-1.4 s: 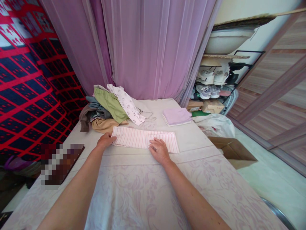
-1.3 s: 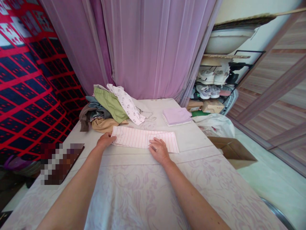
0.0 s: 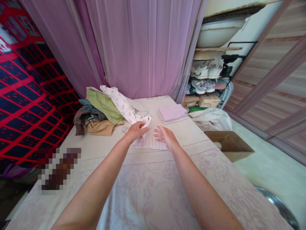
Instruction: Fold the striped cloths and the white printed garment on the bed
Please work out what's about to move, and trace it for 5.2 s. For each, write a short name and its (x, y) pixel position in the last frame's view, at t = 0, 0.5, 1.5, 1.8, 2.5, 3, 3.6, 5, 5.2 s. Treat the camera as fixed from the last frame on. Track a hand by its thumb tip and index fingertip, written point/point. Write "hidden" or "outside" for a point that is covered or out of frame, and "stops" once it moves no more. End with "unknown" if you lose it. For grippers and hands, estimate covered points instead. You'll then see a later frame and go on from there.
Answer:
pink-and-white striped cloth: (149, 138) (156, 137) (160, 138) (159, 138) (160, 139) (158, 138) (156, 138) (154, 142) (154, 142)
left hand: (149, 128)/(147, 127) (152, 130)/(152, 128) (150, 139)/(152, 130) (151, 140)/(151, 131) (153, 140)/(154, 133) (157, 141)/(157, 132) (142, 135)/(140, 134) (155, 129)/(154, 131) (155, 132)/(155, 132)
right hand: (159, 126)/(155, 127) (164, 135)/(162, 130) (170, 136)/(171, 131) (169, 137)/(169, 133) (172, 134)/(175, 129) (160, 140)/(158, 133) (171, 139)/(174, 138) (172, 144)/(168, 141) (172, 144)/(169, 140)

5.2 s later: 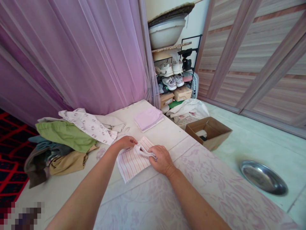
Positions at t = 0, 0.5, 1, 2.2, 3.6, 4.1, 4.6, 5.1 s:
pink-and-white striped cloth: (135, 160) (137, 158) (137, 156) (141, 153) (135, 131) (145, 115) (147, 115) (148, 115)
left hand: (136, 145)/(136, 145) (134, 144)/(136, 145) (135, 144)/(135, 144) (134, 149)/(134, 144) (124, 134)/(125, 133) (141, 123)/(133, 117) (142, 125)/(140, 119) (142, 125)/(140, 118)
right hand: (153, 156)/(148, 153) (152, 147)/(150, 143) (153, 147)/(152, 142) (152, 144)/(154, 143) (150, 122)/(152, 120) (157, 111)/(158, 106) (157, 117)/(156, 111) (158, 120)/(156, 116)

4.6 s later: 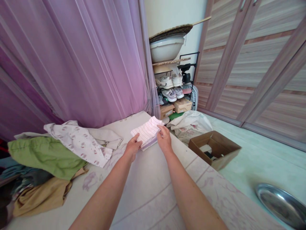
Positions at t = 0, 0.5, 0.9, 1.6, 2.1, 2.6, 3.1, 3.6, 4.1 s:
white printed pants: (80, 142) (80, 142) (80, 142) (80, 142) (80, 142) (80, 142) (80, 142) (80, 142) (73, 154)
left hand: (142, 142)/(139, 134) (142, 142)/(139, 134) (146, 138)/(144, 130) (146, 139)/(146, 132) (126, 182)/(125, 170) (113, 223)/(112, 202) outside/(98, 219) (100, 180)/(95, 169) (96, 177)/(100, 170)
right hand: (159, 132)/(158, 125) (159, 136)/(158, 131) (149, 129)/(146, 123) (161, 138)/(157, 134) (156, 171)/(150, 169) (149, 196)/(143, 190) (146, 202)/(143, 195) (133, 194)/(131, 191) (134, 194)/(129, 192)

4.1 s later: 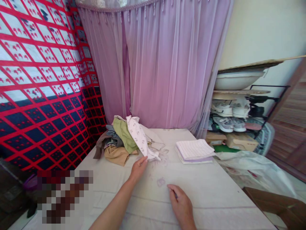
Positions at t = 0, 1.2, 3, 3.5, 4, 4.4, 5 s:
white printed pants: (139, 137) (148, 169) (152, 163) (155, 163) (157, 163) (154, 168) (162, 172)
left hand: (146, 160)/(147, 157) (162, 218)/(155, 215) unknown
right hand: (172, 190)/(166, 187) (161, 194)/(159, 196) (217, 192)/(215, 192) (198, 187)/(201, 182) (222, 191)/(220, 187) (219, 188)/(218, 182) (207, 185)/(210, 177)

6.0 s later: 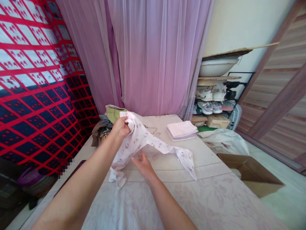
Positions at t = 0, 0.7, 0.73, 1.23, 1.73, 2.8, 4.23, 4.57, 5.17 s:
white printed pants: (140, 137) (144, 156) (145, 158) (138, 172) (135, 161) (140, 162) (136, 160) (142, 161) (145, 169)
left hand: (129, 118)/(129, 114) (101, 136)/(100, 132) (101, 140)/(100, 136) (110, 154)/(110, 149) (107, 143)/(105, 141) (104, 177)/(106, 175) (110, 162)/(106, 165) (108, 162)/(104, 166) (113, 155)/(107, 161)
right hand: (130, 159)/(137, 150) (182, 161)/(176, 157) (185, 163)/(179, 159) (190, 160)/(192, 160) (194, 145)/(192, 141) unknown

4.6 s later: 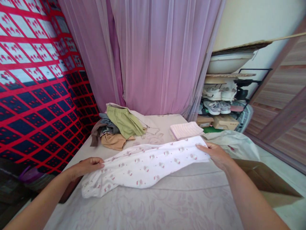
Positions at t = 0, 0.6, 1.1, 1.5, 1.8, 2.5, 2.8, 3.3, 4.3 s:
white printed pants: (142, 165) (145, 173) (144, 173) (144, 173) (150, 169) (156, 162) (150, 159) (150, 157) (149, 171)
left hand: (106, 165)/(102, 169) (112, 157)/(106, 162) (107, 164)/(106, 161) (106, 163)/(103, 164) (107, 158)/(101, 162) (102, 157)/(103, 155) (100, 156)/(101, 154) (98, 151)/(97, 150) (110, 158)/(109, 158)
right hand: (195, 146)/(195, 147) (209, 165)/(208, 166) (204, 161)/(207, 169) (208, 165)/(210, 170) (215, 159)/(217, 161) (215, 159)/(215, 155) (217, 161)/(216, 161) (221, 156)/(219, 158) (205, 152)/(205, 150)

